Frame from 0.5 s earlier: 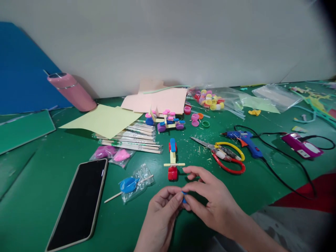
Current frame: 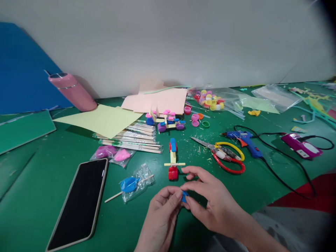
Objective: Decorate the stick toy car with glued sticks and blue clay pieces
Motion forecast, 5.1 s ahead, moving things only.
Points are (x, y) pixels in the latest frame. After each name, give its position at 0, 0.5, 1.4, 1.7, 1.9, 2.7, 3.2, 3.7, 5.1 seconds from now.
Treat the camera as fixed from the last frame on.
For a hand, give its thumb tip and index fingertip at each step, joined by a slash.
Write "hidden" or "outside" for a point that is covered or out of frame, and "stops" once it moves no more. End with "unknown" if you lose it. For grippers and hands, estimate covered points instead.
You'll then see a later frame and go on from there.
left hand: (183, 191)/(184, 193) (179, 188)/(181, 194) (180, 189)/(183, 195) (180, 188)/(182, 194) (178, 189)/(180, 193) (178, 187)/(182, 190) (190, 195)/(191, 194) (190, 197)/(191, 190) (184, 188)/(191, 191)
right hand: (189, 199)/(180, 193) (193, 188)/(188, 191) (187, 191)/(181, 195) (187, 194)/(179, 191) (190, 191)/(179, 185) (186, 205)/(181, 193) (190, 201)/(187, 193) (193, 196)/(188, 192) (194, 195)/(185, 187)

